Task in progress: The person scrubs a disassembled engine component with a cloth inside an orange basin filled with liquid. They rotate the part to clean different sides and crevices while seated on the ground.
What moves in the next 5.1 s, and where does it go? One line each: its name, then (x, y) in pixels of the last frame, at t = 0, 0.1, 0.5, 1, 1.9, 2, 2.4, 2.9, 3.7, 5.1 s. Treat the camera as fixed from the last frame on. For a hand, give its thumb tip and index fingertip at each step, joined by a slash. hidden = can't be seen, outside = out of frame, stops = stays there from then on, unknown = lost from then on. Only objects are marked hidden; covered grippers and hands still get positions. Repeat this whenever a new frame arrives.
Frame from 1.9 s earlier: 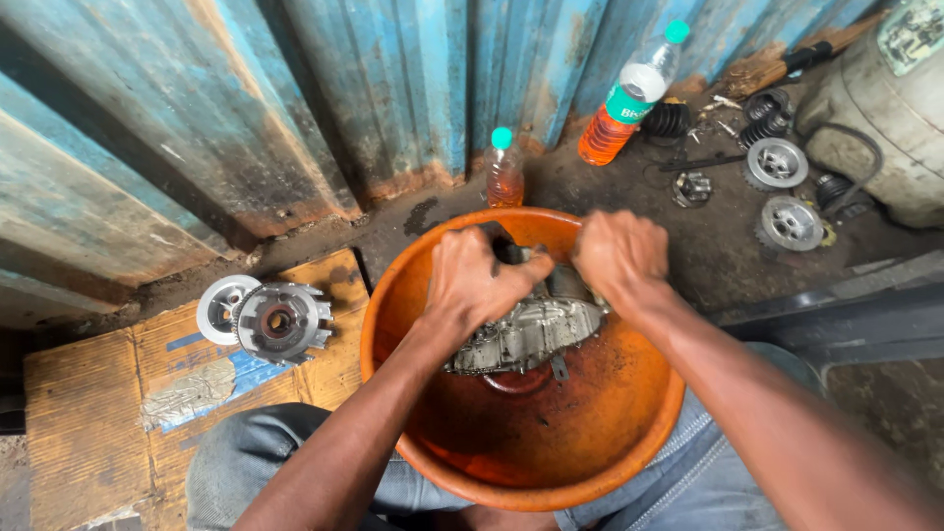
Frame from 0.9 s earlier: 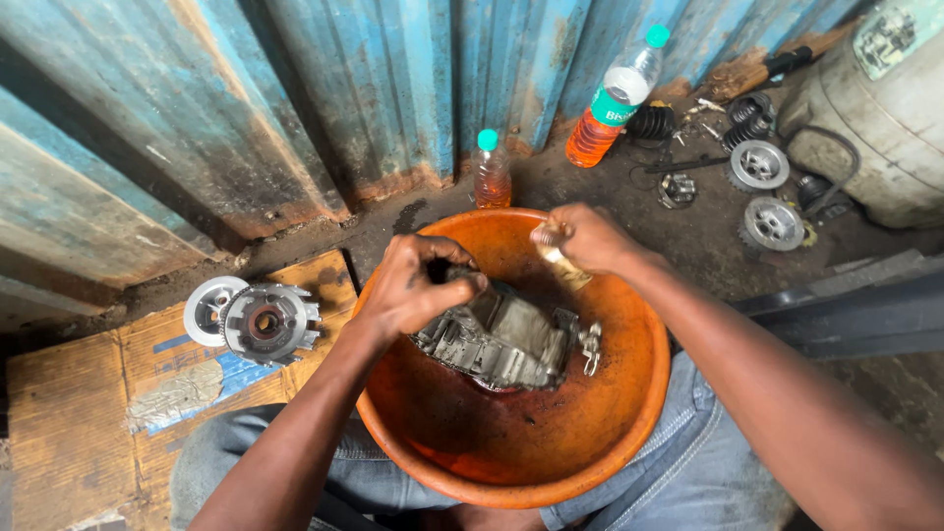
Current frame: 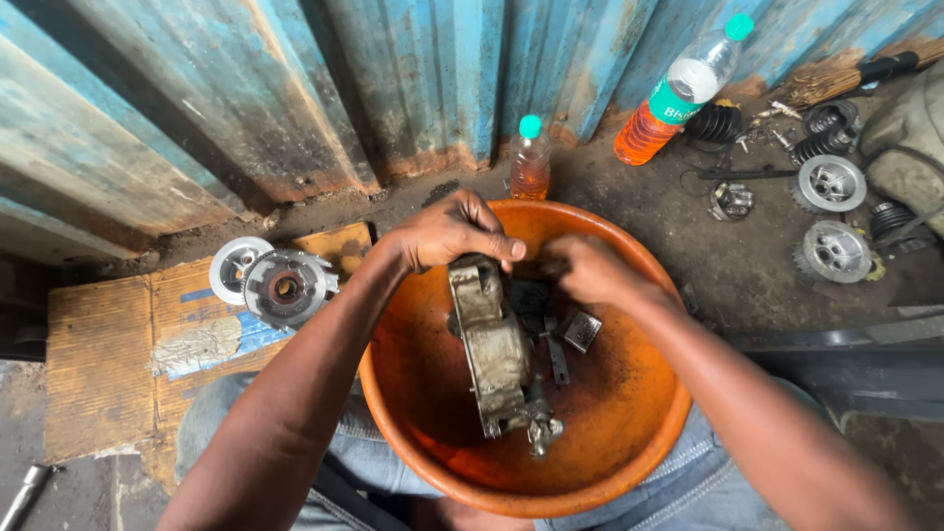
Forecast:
grey metal engine casing: (494, 342) (496, 340) (506, 331) (500, 326) (499, 322) (502, 320) (501, 324) (502, 319) stops
small tan scrubbing pad: (546, 270) (560, 269) (531, 309) (543, 321) (544, 322) (545, 306) (540, 305) (544, 312) (553, 307) (546, 308)
left hand: (517, 254)/(502, 266) (520, 245)/(500, 256) (567, 217)/(528, 246) (569, 227)/(516, 243) (581, 217)/(526, 231) (579, 220)/(524, 230) (583, 219)/(523, 230) (583, 212)/(528, 229) (568, 200)/(525, 198) (556, 215)/(530, 211)
right hand: (564, 273)/(544, 244) (566, 272)/(565, 263) (515, 317)/(506, 297) (517, 345)/(524, 328) (520, 340)/(551, 322) (510, 323)/(542, 308) (508, 328)/(544, 314) (526, 340)/(548, 320) (524, 329)/(530, 323) (527, 325)/(519, 319)

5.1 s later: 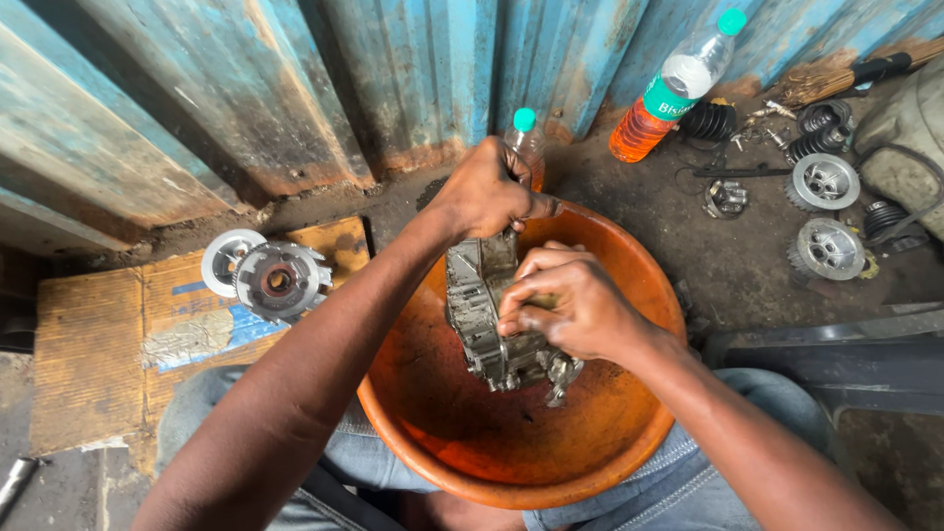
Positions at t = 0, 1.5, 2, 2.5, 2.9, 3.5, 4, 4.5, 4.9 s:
grey metal engine casing: (499, 310) (488, 317) (487, 320) (484, 310) (470, 301) (465, 294) (469, 293) (466, 294) (476, 301)
small tan scrubbing pad: (537, 302) (534, 255) (548, 255) (571, 256) (504, 258) (485, 258) (503, 275) (521, 293) (492, 264)
left hand: (547, 211)/(521, 206) (530, 228)/(493, 229) (485, 235)/(426, 206) (488, 252)/(508, 272) (497, 200)/(511, 239) (485, 197)/(505, 232) (488, 199)/(507, 242) (478, 200)/(502, 236) (497, 228)/(508, 253)
right hand: (518, 319)/(511, 313) (550, 259)/(535, 245) (530, 291)/(526, 286) (557, 261)/(552, 246) (479, 249)/(508, 262) (479, 256)/(487, 259) (481, 266)/(485, 266) (493, 280)/(498, 287) (484, 247)/(500, 257)

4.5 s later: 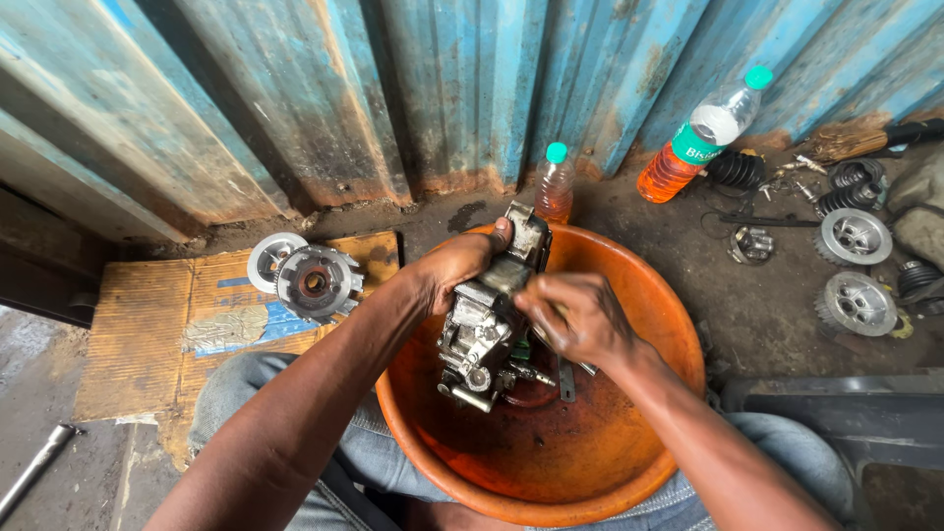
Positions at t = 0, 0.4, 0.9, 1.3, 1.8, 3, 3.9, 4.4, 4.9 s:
grey metal engine casing: (490, 310) (499, 317) (498, 315) (498, 311) (496, 320) (483, 310) (486, 308) (487, 311) (471, 307)
small tan scrubbing pad: (543, 311) (517, 282) (523, 277) (542, 270) (499, 278) hidden hidden hidden (575, 290)
left hand: (509, 222)/(528, 257) (524, 249)/(532, 274) (509, 228)/(524, 270) (508, 235)/(526, 268) (524, 237)/(531, 273) (495, 219)/(517, 252) (501, 218)/(521, 255) (498, 224)/(518, 263) (457, 251)/(455, 281)
right hand: (518, 297)/(521, 304) (511, 266)/(526, 276) (513, 259)/(519, 256) (527, 256)/(535, 257) (501, 266)/(511, 262) (504, 249)/(516, 284) (508, 246)/(521, 279) (502, 251)/(521, 286) (571, 257)/(575, 275)

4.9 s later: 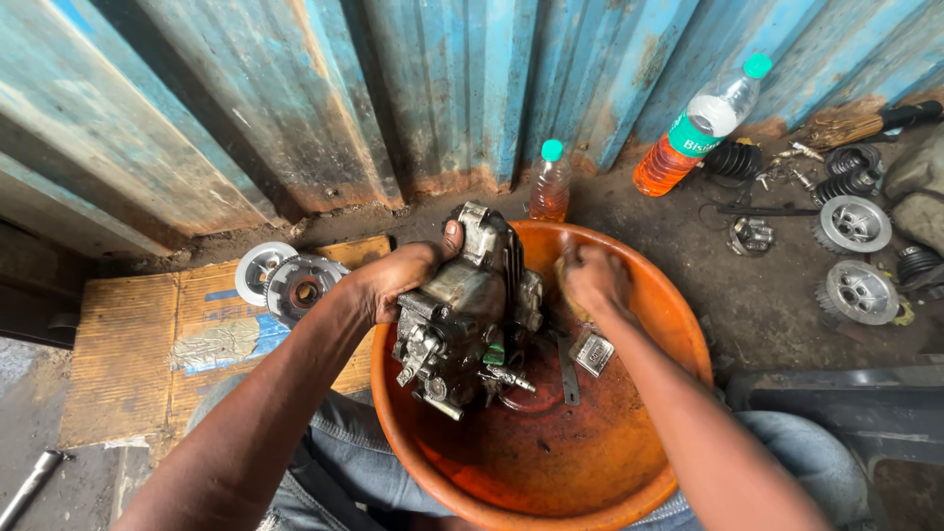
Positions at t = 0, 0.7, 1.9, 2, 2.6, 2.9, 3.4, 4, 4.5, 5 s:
grey metal engine casing: (463, 310) (468, 321) (510, 322) (506, 320) (503, 320) (502, 320) (505, 318) (505, 316) (507, 320) (513, 317)
small tan scrubbing pad: (569, 289) (561, 273) (552, 258) (550, 253) (546, 250) (547, 248) (559, 253) (551, 245) (549, 238) (584, 269)
left hand: (447, 253)/(446, 284) (489, 249)/(474, 247) (545, 311)/(514, 299) (547, 312)/(514, 302) (548, 308)/(527, 292) (549, 313)/(524, 296) (549, 307)/(518, 295) (546, 310)/(519, 300) (555, 313)/(521, 295) (553, 307)/(526, 295)
right hand: (564, 256)/(569, 274) (583, 289)/(571, 274) (548, 256)/(576, 262) (549, 255)/(580, 265) (574, 259)/(578, 263) (549, 253)/(574, 257) (561, 261)/(587, 275) (556, 253)/(578, 262) (568, 246)/(571, 243) (578, 268)/(606, 270)

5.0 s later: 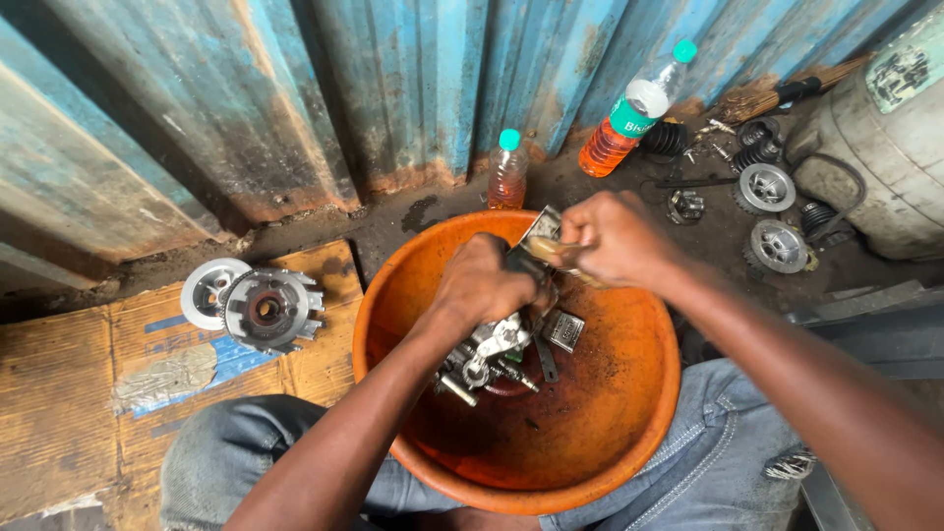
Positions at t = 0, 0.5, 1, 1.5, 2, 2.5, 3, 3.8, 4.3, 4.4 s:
small tan scrubbing pad: (558, 257) (542, 237) (545, 221) (560, 210) (562, 215) (560, 236) (568, 229) (535, 257) stops
right hand: (552, 257)/(578, 256) (522, 244)/(523, 227) (545, 226)/(542, 219) (548, 207)/(558, 209) (551, 217)/(554, 217) (534, 229)/(542, 224) (537, 218)/(553, 224) (532, 254)/(545, 252) (529, 253)/(533, 248) (541, 256)/(554, 258)

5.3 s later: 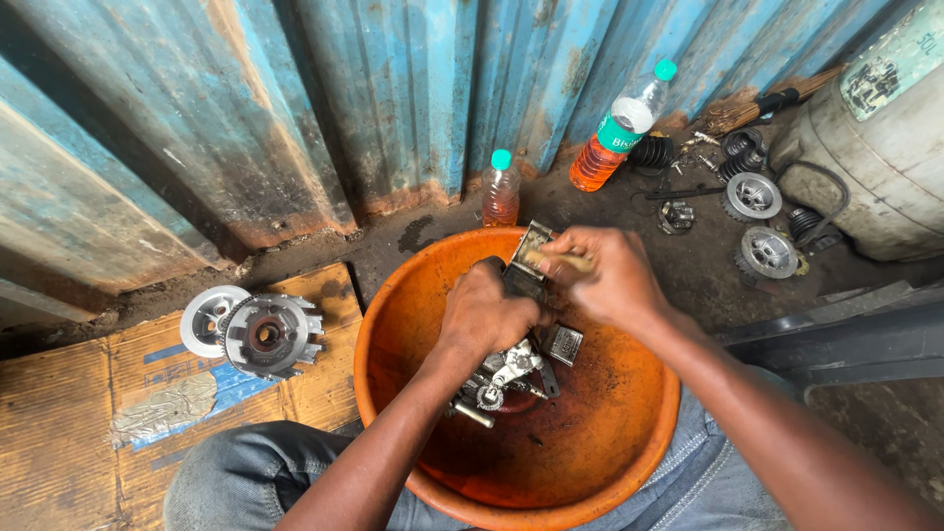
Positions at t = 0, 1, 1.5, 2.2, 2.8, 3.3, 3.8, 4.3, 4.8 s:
small tan scrubbing pad: (561, 261) (553, 271) (551, 272) (557, 223) (558, 240) (566, 244) (557, 236) (561, 240) (565, 245)
left hand: (544, 317)/(508, 298) (548, 313)/(512, 299) (540, 311)/(507, 300) (543, 319)/(493, 292) (545, 297)/(495, 309) (560, 293)/(500, 284) (527, 304)/(502, 286) stops
right hand: (544, 267)/(543, 253) (553, 277)/(541, 267) (557, 280)/(545, 273) (528, 226)/(541, 220) (535, 244)/(540, 247) (554, 252)/(554, 250) (550, 241)/(553, 241) (553, 238)/(555, 229) (558, 246)/(558, 258)

